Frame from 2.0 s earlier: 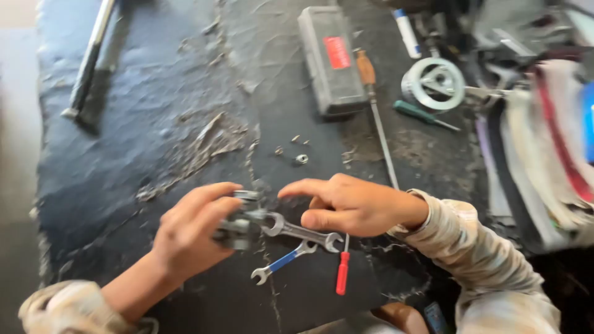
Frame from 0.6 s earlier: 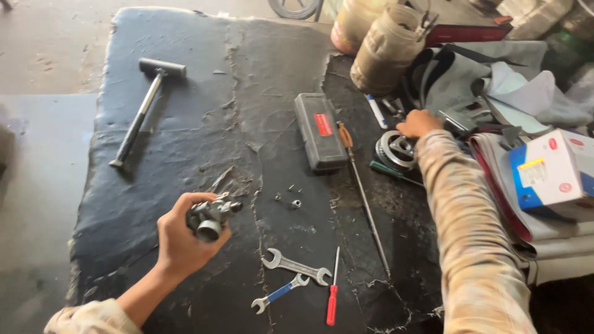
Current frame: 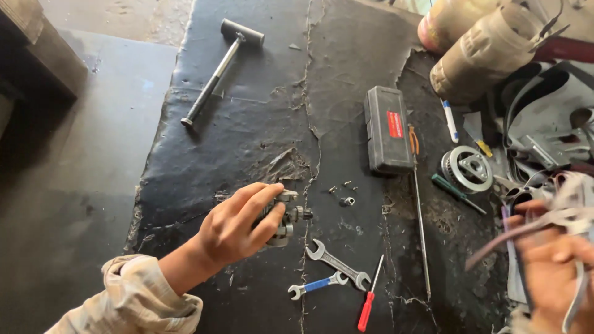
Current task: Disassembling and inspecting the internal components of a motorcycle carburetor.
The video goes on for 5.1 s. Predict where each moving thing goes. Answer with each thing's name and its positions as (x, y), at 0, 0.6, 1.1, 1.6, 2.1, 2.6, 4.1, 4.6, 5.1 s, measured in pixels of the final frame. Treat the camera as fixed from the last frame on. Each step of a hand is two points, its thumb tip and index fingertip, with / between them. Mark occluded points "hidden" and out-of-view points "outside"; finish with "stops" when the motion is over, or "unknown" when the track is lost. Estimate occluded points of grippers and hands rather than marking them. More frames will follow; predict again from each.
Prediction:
grey metal carburetor body: (277, 219) (276, 209) (284, 209) (285, 206) (283, 205) (284, 210) (281, 207) (288, 213) (292, 210)
metal pliers: (552, 223) (331, 252) (323, 248) (319, 249) (319, 250) (317, 252) (318, 249) (322, 255) (323, 255)
left hand: (275, 210)/(279, 203) (276, 204)/(275, 206) (287, 207)/(284, 209) (290, 204)/(287, 206) (285, 203)/(284, 205) (284, 203)/(284, 206) (279, 203)/(282, 199) (295, 213)/(289, 219) (291, 211)/(292, 207)
right hand: (569, 245)/(560, 236) (367, 318)/(344, 299) (355, 314)/(346, 300) (351, 307)/(314, 278) (349, 297)/(302, 253) (341, 310)/(300, 257) (351, 315)/(306, 255) (375, 306)/(310, 252) (348, 313)/(306, 251)

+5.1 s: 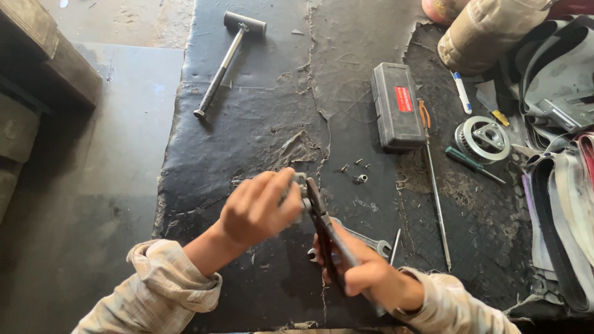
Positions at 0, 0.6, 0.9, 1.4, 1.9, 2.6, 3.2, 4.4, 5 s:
grey metal carburetor body: (293, 190) (282, 198) (278, 203) (298, 226) (293, 222) stops
metal pliers: (327, 232) (396, 217) (461, 188) (445, 181) stops
round carburetor top cap: hidden (303, 193) (301, 199) (310, 226) (306, 223) stops
left hand: (293, 191)/(292, 187) (278, 205)/(277, 185) (285, 214)/(278, 192) (292, 222)/(293, 215) (290, 217)/(287, 212) (292, 214)/(289, 208) (291, 215)/(289, 209) (286, 218)/(288, 209) (285, 223)/(288, 210)
right hand: (354, 287)/(311, 231) (413, 274)/(388, 223) (448, 215)/(475, 187) (320, 219)/(315, 246) (310, 235)/(299, 231) (314, 234)/(307, 224) (313, 235)/(308, 225) (310, 231)/(306, 223) (309, 234)/(305, 222)

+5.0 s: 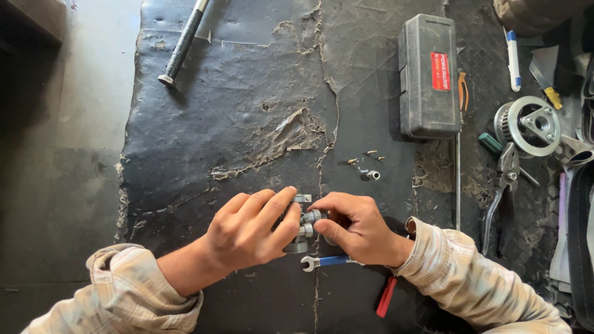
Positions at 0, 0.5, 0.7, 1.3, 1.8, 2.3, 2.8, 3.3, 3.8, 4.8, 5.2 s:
grey metal carburetor body: (298, 223) (294, 220) (294, 220) (292, 219) (289, 217) (272, 189) (273, 188) (287, 207) (289, 212) (339, 207) (360, 201)
round carburetor top cap: (316, 216) (316, 215) (314, 215) (312, 214) (315, 213) (312, 212) (361, 185) (414, 159) (398, 170) (396, 177) (396, 177)
left hand: (288, 220)/(293, 206) (287, 220)/(290, 202) (283, 223)/(289, 203) (279, 224)/(288, 201) (275, 222)/(286, 198) (270, 198)/(273, 170) (285, 202)/(279, 168) (303, 237)/(299, 188) (306, 245)/(307, 198) (330, 220)/(351, 180) (340, 197)/(353, 187)
right hand: (317, 227)/(313, 211) (318, 227)/(311, 210) (315, 227)/(310, 211) (316, 223)/(309, 212) (312, 228)/(311, 206) (314, 227)/(313, 204) (361, 199)/(366, 176) (420, 168)/(421, 147) (402, 181)/(401, 165) (470, 220)/(472, 183) (512, 240)/(515, 196)

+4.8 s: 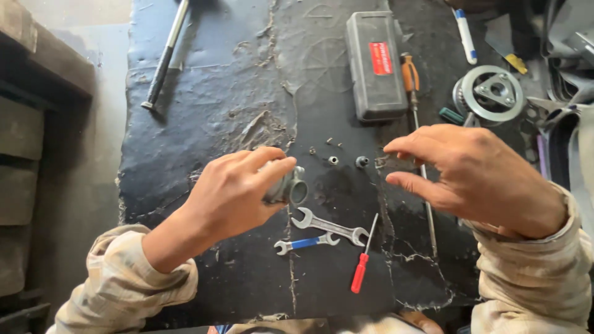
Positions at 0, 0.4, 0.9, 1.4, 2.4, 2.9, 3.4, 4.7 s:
grey metal carburetor body: (286, 188) (319, 186) (292, 183) (249, 174) (251, 184) (247, 180) (248, 179) (252, 190)
cylindrical throttle slide with needle: hidden hidden hidden hidden (323, 179) (323, 181) (311, 210) (318, 188)
left hand: (283, 202)/(290, 163) (301, 185)/(310, 174) (306, 205)/(302, 156) (261, 189)/(249, 152) (268, 199)/(256, 167) (265, 195)/(253, 163) (265, 194)/(253, 161) (267, 208)/(258, 171)
right hand: (394, 184)/(392, 150) (425, 193)/(423, 154) (410, 199)/(406, 161) (308, 213)/(300, 191) (322, 190)/(319, 176) (325, 194)/(318, 171) (314, 213)/(308, 194) (341, 176)/(342, 152)

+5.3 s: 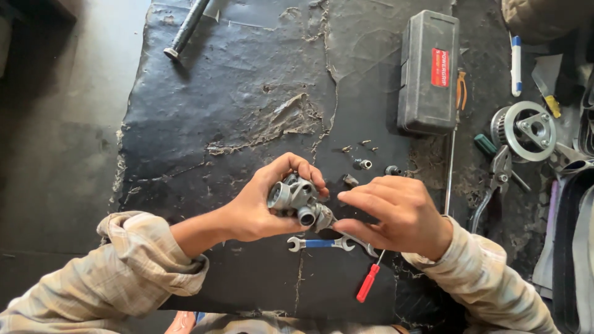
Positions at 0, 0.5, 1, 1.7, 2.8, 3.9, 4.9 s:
grey metal carburetor body: (297, 199) (298, 198) (304, 189) (305, 214) (312, 212) (286, 159) (289, 198)
small red-handled screwdriver: (371, 275) (371, 275) (371, 275) (371, 275) (371, 275) (371, 275) (349, 304)
left hand: (305, 226)/(307, 182) (309, 221)/(306, 180) (313, 217)/(313, 159) (311, 228)/(315, 185) (319, 241)/(324, 187) (306, 178)/(282, 136) (299, 231)/(303, 183)
right hand: (338, 225)/(346, 195) (323, 237)/(334, 204) (327, 214)/(336, 190) (329, 222)/(337, 197) (322, 219)/(329, 194) (346, 213)/(350, 181) (360, 327)/(357, 317)

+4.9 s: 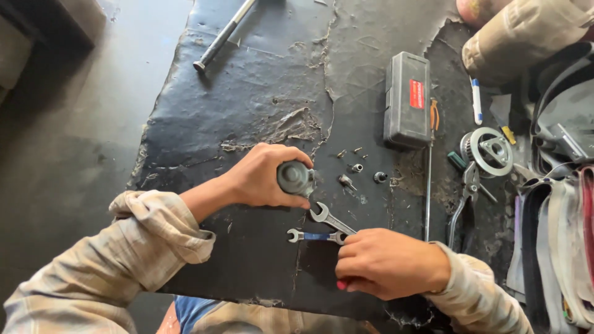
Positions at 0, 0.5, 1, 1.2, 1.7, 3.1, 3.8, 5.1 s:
grey metal carburetor body: (296, 177) (302, 191) (302, 187) (304, 186) (305, 189) (307, 191) (280, 126) (270, 172)
small red-handled screwdriver: (345, 280) (363, 171) (365, 159) (360, 156) (360, 153) (348, 169) (340, 185) (314, 179)
left hand: (304, 207)/(309, 165) (313, 218)/(310, 182) (316, 213)/(309, 179) (319, 211)/(310, 177) (321, 209)/(308, 178) (325, 199)/(313, 176) (297, 136)/(291, 134) (285, 175)/(276, 155)
right hand: (357, 295)/(353, 285) (409, 121)/(399, 163) (390, 116)/(380, 152) (393, 112)/(373, 147) (401, 116)/(368, 141) (369, 147)/(375, 175) (342, 195)/(334, 169) (312, 178)/(307, 169)

